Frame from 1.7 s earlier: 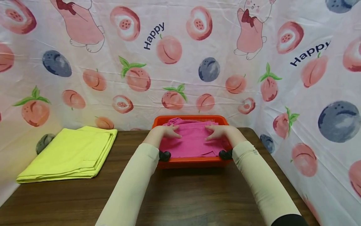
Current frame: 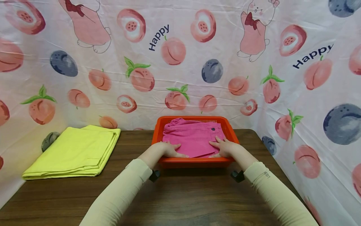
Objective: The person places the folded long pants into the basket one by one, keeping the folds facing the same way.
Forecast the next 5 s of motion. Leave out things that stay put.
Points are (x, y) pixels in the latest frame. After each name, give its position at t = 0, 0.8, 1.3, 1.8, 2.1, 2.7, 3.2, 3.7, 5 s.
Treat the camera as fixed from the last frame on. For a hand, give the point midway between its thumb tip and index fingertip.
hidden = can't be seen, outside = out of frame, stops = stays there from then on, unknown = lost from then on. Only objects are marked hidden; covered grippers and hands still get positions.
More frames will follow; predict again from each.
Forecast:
left hand: (178, 150) (178, 150) (176, 145) (172, 137) (173, 139) (174, 140) (174, 141) (175, 140) (166, 129)

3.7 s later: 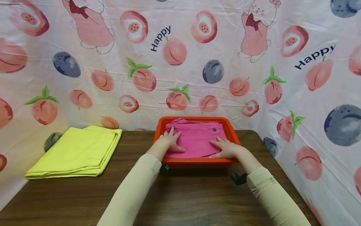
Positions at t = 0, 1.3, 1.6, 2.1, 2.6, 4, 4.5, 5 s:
left hand: (176, 141) (167, 130) (160, 130) (147, 131) (133, 134) (88, 152) (77, 154) (67, 158)
right hand: (203, 148) (199, 138) (195, 137) (182, 137) unknown

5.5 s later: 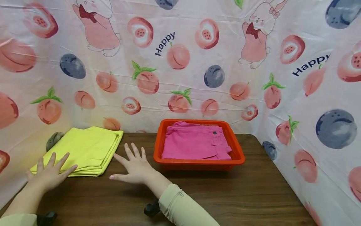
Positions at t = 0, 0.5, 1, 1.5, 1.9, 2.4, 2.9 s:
left hand: (67, 158) (64, 156) (63, 156) (65, 158) (67, 161) (69, 164) (72, 166)
right hand: (106, 164) (101, 166) (92, 172) (88, 177) (86, 177) (85, 176) unknown

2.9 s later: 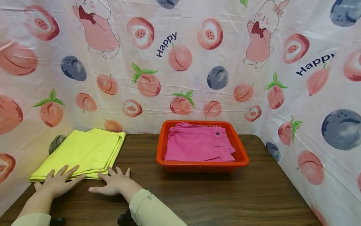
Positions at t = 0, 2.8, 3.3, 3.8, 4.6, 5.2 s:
folded yellow pants: (83, 154) (87, 162) (88, 168) (88, 175) stops

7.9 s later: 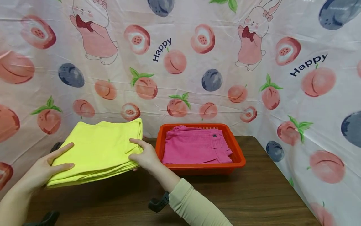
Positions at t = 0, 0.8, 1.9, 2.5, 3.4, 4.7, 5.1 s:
folded yellow pants: (100, 149) (116, 140) (146, 133) (159, 133) (177, 134) (191, 134) (192, 137)
left hand: (68, 150) (87, 142) (118, 135) (132, 134) (150, 134) (163, 135) (166, 137)
right hand: (123, 149) (137, 141) (164, 134) (177, 135) (194, 136) (209, 136) (210, 138)

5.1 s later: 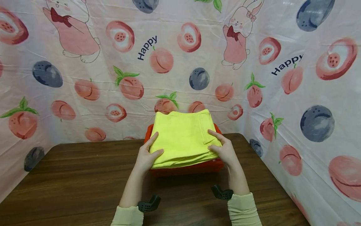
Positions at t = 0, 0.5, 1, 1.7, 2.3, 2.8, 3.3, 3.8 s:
left hand: (155, 140) (156, 141) (157, 141) (157, 144) (158, 147) (162, 149) (164, 151) (164, 151)
right hand: (202, 138) (201, 140) (201, 142) (201, 142) (202, 147) (197, 149) (193, 151) (194, 150)

